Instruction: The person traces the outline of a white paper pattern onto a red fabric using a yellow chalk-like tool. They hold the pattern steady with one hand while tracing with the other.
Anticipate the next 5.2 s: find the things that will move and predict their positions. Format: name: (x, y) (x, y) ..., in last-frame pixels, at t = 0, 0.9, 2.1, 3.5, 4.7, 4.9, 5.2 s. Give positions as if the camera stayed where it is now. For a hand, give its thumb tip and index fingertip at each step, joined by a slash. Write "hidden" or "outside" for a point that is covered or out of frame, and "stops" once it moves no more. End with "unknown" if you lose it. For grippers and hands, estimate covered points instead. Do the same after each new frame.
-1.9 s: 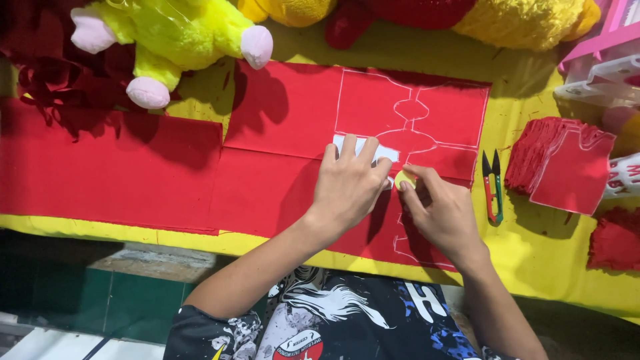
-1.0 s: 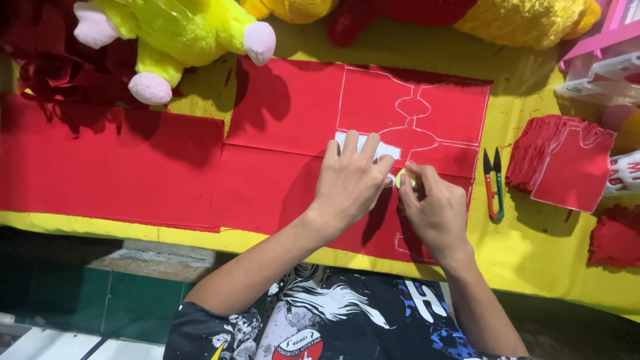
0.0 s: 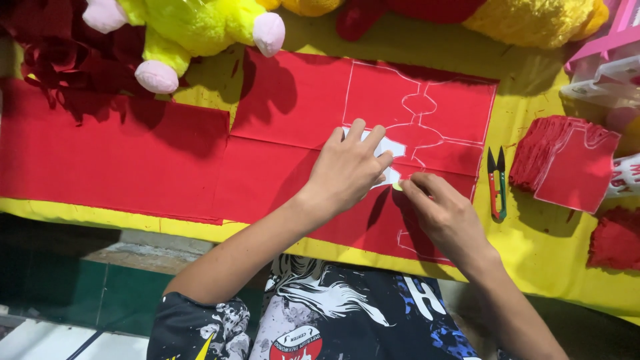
white paper pattern: (376, 151) (374, 151) (376, 154) (380, 162) (383, 166) stops
yellow tailor's chalk: (398, 186) (382, 189) (400, 187) (379, 194) hidden hidden hidden
left hand: (376, 176)/(383, 155) (378, 176)/(383, 154) (379, 176)/(384, 154) (360, 180)/(382, 160) (361, 172)/(381, 156) stops
right hand: (415, 193)/(406, 187) (400, 199)/(388, 189) (419, 193)/(406, 187) (391, 201)/(383, 196) (355, 205)/(357, 209) (351, 205)/(351, 205) (349, 204)/(346, 202)

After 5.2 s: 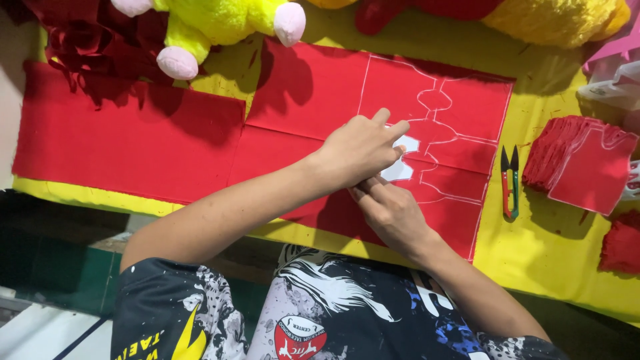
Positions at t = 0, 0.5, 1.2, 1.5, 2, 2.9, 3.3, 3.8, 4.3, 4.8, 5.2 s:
white paper pattern: (396, 160) (395, 161) (396, 159) (396, 159) (395, 160) (376, 148) (362, 163) (363, 165) (365, 168) stops
yellow tailor's chalk: hidden (382, 191) (365, 186) (361, 188) (356, 193) (382, 112) hidden hidden hidden hidden hidden
left hand: (373, 161)/(392, 148) (374, 164)/(391, 149) (375, 163)/(392, 148) (376, 163)/(394, 148) (378, 160)/(392, 148) (390, 174)/(396, 151) (422, 181)/(408, 164) (403, 190)/(397, 188) (402, 187)/(396, 191) (414, 188)/(406, 164) (415, 186)/(406, 164)
right hand: (361, 196)/(357, 194) (394, 197)/(390, 193) (377, 194)/(375, 195) (364, 201)/(366, 205) (368, 201)/(364, 198) (394, 112)/(389, 106) (341, 161)/(330, 158) (334, 179)/(335, 180) (334, 184)/(344, 176) (343, 170)/(355, 162) (345, 169)/(357, 160)

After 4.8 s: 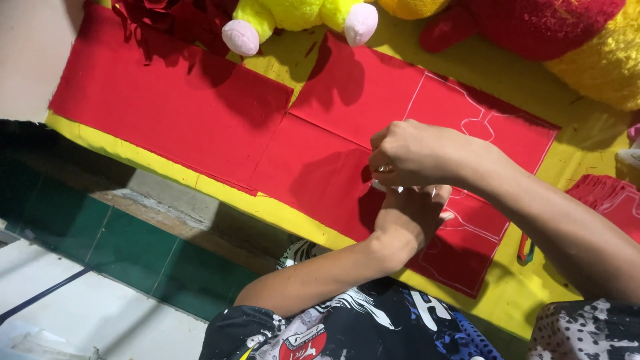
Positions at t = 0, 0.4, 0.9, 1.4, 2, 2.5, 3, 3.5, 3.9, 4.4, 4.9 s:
white paper pattern: (398, 187) (399, 187) (404, 178) (410, 172) (411, 170) (411, 169) (412, 165) (416, 168) (403, 212) (392, 227) (393, 224)
yellow tailor's chalk: hidden hidden hidden hidden hidden (393, 138) (422, 112) (500, 185) (504, 237) (485, 239) (476, 232)
left hand: (444, 214)/(439, 188) (444, 212)/(438, 189) (448, 210)/(439, 187) (449, 211)/(441, 186) (450, 213)/(436, 181) (451, 213)/(438, 182) (446, 209)/(439, 176) (411, 197)/(435, 172) (385, 236)/(419, 217) (382, 253)/(406, 233) (388, 259)/(405, 231)
right hand: (379, 182)/(393, 177) (381, 180)/(395, 175) (385, 169)/(402, 164) (390, 156)/(411, 150) (402, 140)/(404, 138) (405, 133)/(404, 134) (434, 117)/(430, 107) (507, 186)/(510, 177) (510, 240)/(512, 233) (492, 242)/(493, 235) (482, 234)/(482, 228)

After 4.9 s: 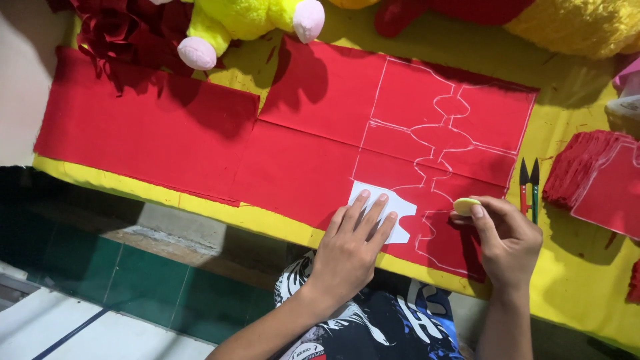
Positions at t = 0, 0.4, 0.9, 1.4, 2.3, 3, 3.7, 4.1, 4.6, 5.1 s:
white paper pattern: (380, 211) (378, 214) (378, 216) (384, 217) (386, 217) stops
yellow tailor's chalk: (466, 206) (458, 211) (454, 216) (464, 215) stops
left hand: (381, 248)/(392, 216) (339, 219)/(365, 209) (340, 222)/(345, 213) (372, 246)/(387, 219) (378, 238)/(392, 216) (388, 243)/(394, 219) (386, 242)/(393, 217) (345, 213)/(367, 206) (370, 231)/(375, 219) (369, 231)/(376, 218)
right hand: (473, 207)/(472, 201) (469, 212)/(466, 207) (462, 218)/(460, 212) (471, 219)/(470, 211) stops

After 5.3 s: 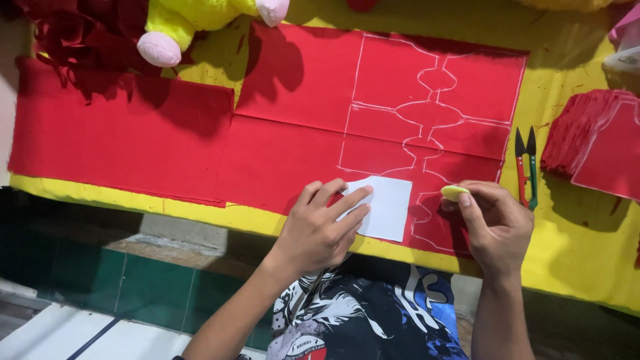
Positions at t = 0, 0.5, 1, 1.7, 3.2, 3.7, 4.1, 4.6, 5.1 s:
yellow tailor's chalk: (455, 193) (413, 172) (377, 168) (372, 167) (372, 168) (385, 160) (391, 157) stops
left hand: (357, 226)/(365, 207) (368, 226)/(370, 203) (365, 226)/(375, 201) (364, 228)/(376, 201) (349, 223)/(368, 203) (357, 224)/(371, 203) (363, 224)/(376, 202) (362, 223)/(376, 202) (356, 223)/(370, 204)
right hand: (462, 194)/(460, 190) (415, 180)/(419, 169) (390, 174)/(382, 169) (384, 172)/(376, 166) (385, 171)/(379, 167) (400, 169)/(391, 159) (405, 166)/(397, 158) stops

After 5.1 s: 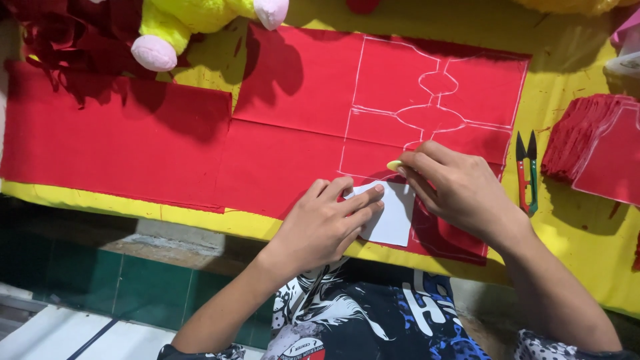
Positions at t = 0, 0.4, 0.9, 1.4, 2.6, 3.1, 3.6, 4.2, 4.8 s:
yellow tailor's chalk: (394, 165) (390, 166) (389, 167) (381, 172) (396, 180) (406, 182) (421, 180) (410, 182) (434, 176)
left hand: (358, 229)/(372, 211) (356, 233)/(377, 210) (356, 232)/(377, 210) (356, 232)/(377, 208) (365, 230)/(385, 203) (378, 231)/(388, 205) (379, 222)/(397, 196) (379, 236)/(398, 204) (379, 239)/(403, 202)
right hand: (409, 175)/(401, 164) (404, 174)/(394, 164) (403, 175)/(395, 165) (395, 176)/(389, 170) (415, 185)/(416, 189) (424, 186)/(427, 192) (430, 191)/(436, 183) (427, 188)/(422, 188) (443, 187)/(438, 175)

